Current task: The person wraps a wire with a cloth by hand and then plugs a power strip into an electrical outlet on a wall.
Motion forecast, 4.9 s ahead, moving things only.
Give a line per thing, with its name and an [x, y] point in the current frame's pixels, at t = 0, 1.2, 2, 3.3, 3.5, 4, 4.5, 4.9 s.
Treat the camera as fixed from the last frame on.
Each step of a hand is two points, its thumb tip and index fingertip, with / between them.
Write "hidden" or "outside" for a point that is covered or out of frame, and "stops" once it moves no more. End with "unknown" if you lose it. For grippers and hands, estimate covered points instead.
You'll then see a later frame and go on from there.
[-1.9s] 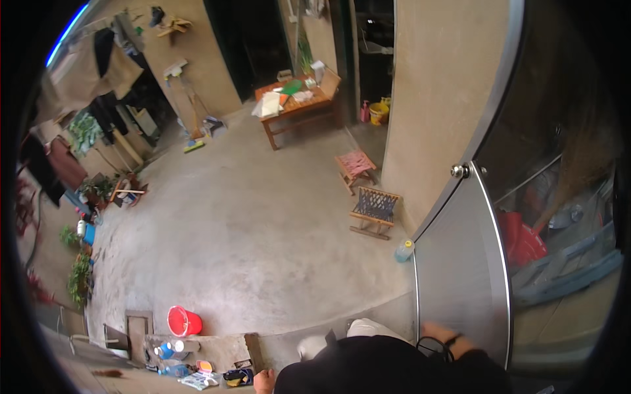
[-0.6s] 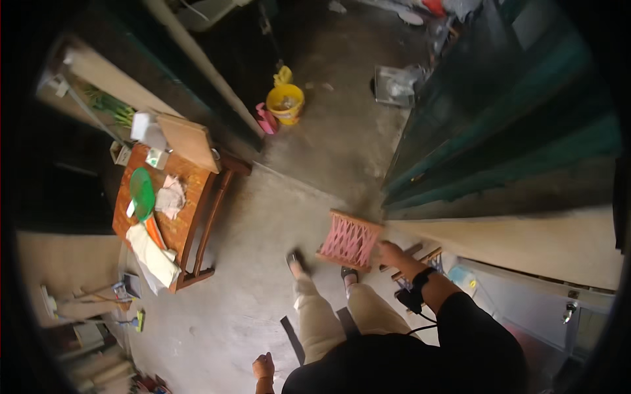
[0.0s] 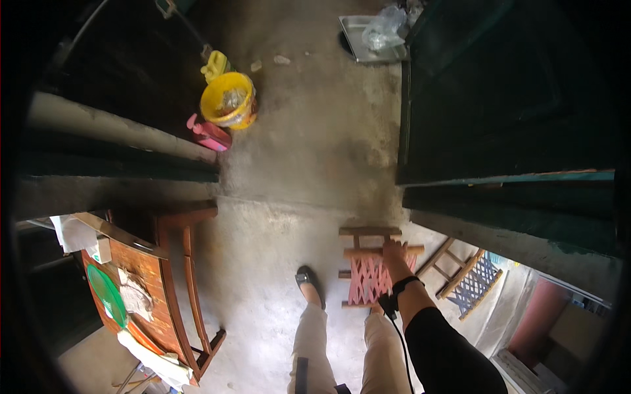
left hand: outside [151, 227]/[158, 232] outside outside outside outside outside outside
right hand: [383, 259]/[388, 233] [447, 170]/[448, 160] outside outside outside outside outside outside

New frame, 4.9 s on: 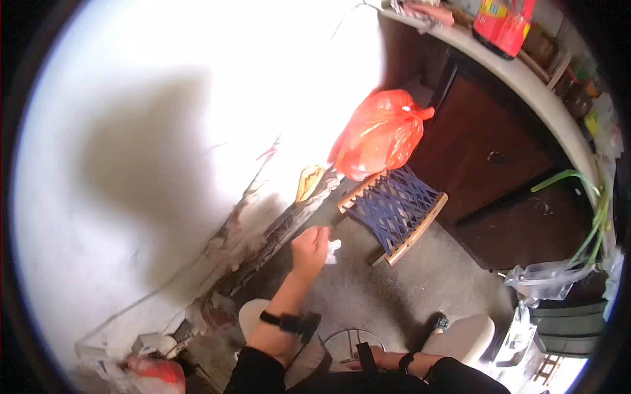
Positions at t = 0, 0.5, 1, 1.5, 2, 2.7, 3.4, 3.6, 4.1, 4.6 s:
round white stool with metal legs: [349, 355] [366, 340] stops
bundle of yellow and white paper: [309, 183] [309, 183] [309, 183] [331, 169] [381, 206] [396, 208] [395, 225] [392, 224] [405, 211] [423, 210]
white tissue: [332, 251] [313, 283] [334, 283] [348, 277] [366, 269] [371, 268] [358, 276] [359, 277] [365, 273] [386, 275]
left hand: [327, 231]/[324, 236] [314, 235]/[312, 242] [349, 256]/[342, 252] [344, 236]/[336, 234] [369, 216]/[370, 211] [399, 226]/[395, 221] [383, 228]/[383, 227] [386, 228]/[384, 231] [384, 229]/[385, 226] [406, 246]/[398, 207]
right hand: [352, 371]/[352, 359] [392, 302]/[400, 288] [352, 194]/[366, 182] [348, 153]/[357, 148] [412, 242]/[410, 221] [405, 222]/[437, 188] [420, 224]/[420, 213] [398, 238]/[409, 228] [419, 229]/[428, 220] [422, 222]/[419, 207]

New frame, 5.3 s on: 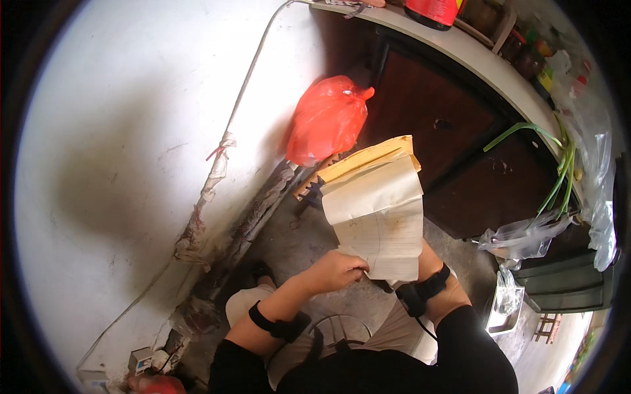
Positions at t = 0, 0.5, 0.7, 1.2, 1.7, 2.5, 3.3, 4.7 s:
bundle of yellow and white paper: [375, 205] [344, 273] [331, 285] stops
white tissue: [293, 252] [271, 248] [267, 243] [263, 233] [274, 225] [272, 249] hidden [221, 308]
white power cable wrapped in cloth: [203, 205] [203, 205] [203, 205] [211, 190] [225, 187] [242, 204] [228, 253] [200, 259]
left hand: [360, 277]/[368, 269] [251, 198]/[256, 197] [240, 198]/[247, 203] [224, 202]/[234, 202] [232, 183]/[246, 185] [264, 201]/[272, 210] [266, 266]/[257, 240] [188, 264]/[192, 261]
right hand: [370, 203]/[365, 193] [354, 268]/[350, 259] [330, 246]/[337, 247] [236, 152]/[238, 161] [265, 192]/[269, 200] [275, 203]/[282, 200] [278, 308]/[277, 304] [363, 68]/[352, 82]

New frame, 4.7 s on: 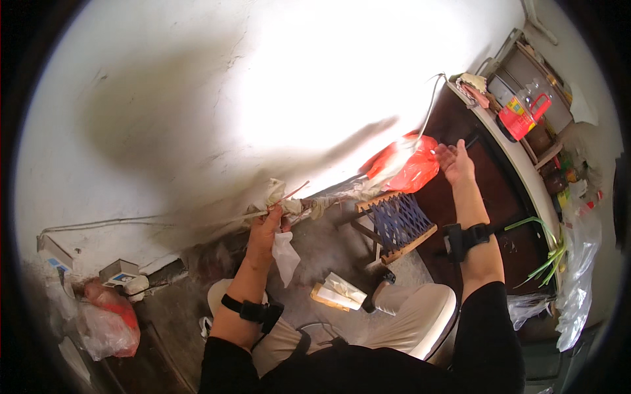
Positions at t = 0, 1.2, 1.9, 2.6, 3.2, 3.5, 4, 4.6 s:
white power cable wrapped in cloth: [296, 205] [304, 192] [300, 202] [314, 193] [311, 196] [310, 203] [307, 203] [314, 202]
left hand: [279, 204]/[281, 203] [260, 201]/[265, 200] [289, 208]/[294, 205] [287, 198]/[296, 202] [298, 208]/[299, 202] [299, 215]/[302, 215] [284, 206]/[294, 211] [275, 200]/[283, 201]
right hand: [459, 141]/[448, 146] [416, 210]/[416, 213] [317, 206]/[313, 193] [341, 192]/[342, 188] [321, 230]/[316, 222] [330, 202]/[329, 191] [329, 204]/[329, 200] [338, 235]/[341, 240]

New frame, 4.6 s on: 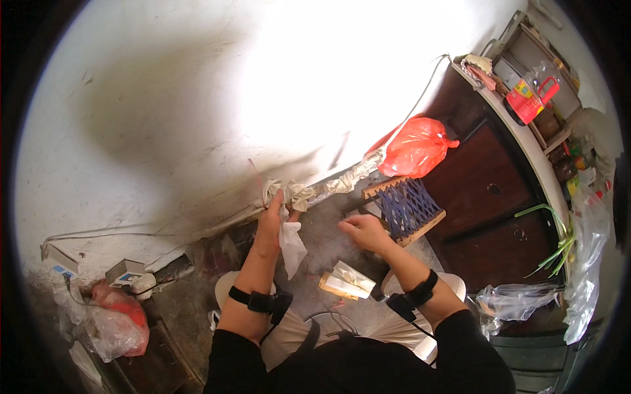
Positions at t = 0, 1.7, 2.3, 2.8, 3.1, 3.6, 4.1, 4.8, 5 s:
white tissue: [291, 246] [292, 249] [291, 250] [295, 248] [302, 248] [307, 246] stops
left hand: [275, 190]/[283, 191] [292, 196]/[297, 198] [287, 194]/[295, 196] [287, 194]/[294, 197] [291, 193]/[298, 199] [313, 204]/[314, 201] [317, 205]/[318, 201] [311, 202]/[313, 198] [311, 202]/[314, 198]
right hand: [342, 224]/[346, 228] [335, 227]/[336, 228] [334, 204]/[331, 206] [336, 211]/[336, 213] [339, 213]/[339, 214] [333, 212]/[331, 208] [333, 202]/[329, 200] [324, 207]/[328, 198] [331, 199]/[333, 195]

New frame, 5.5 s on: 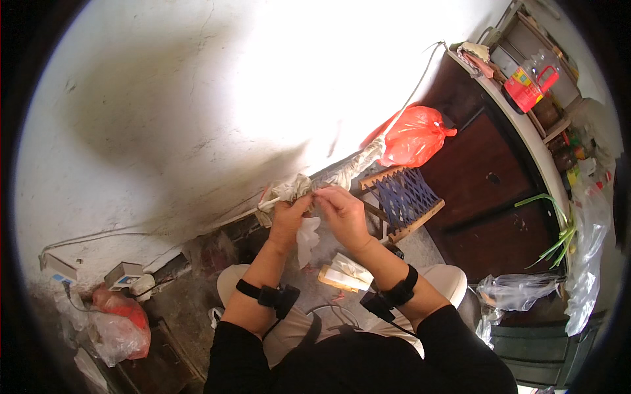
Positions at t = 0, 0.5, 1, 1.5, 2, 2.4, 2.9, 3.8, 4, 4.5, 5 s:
right hand: [323, 199]/[323, 191] [327, 196]/[329, 191] [329, 192]/[329, 188] [330, 194]/[331, 194] [330, 192]/[331, 190] [342, 189]/[343, 183] [329, 196]/[332, 191] [322, 222]/[322, 219] [328, 211]/[329, 206] [330, 195]/[330, 195] [334, 201]/[334, 203]

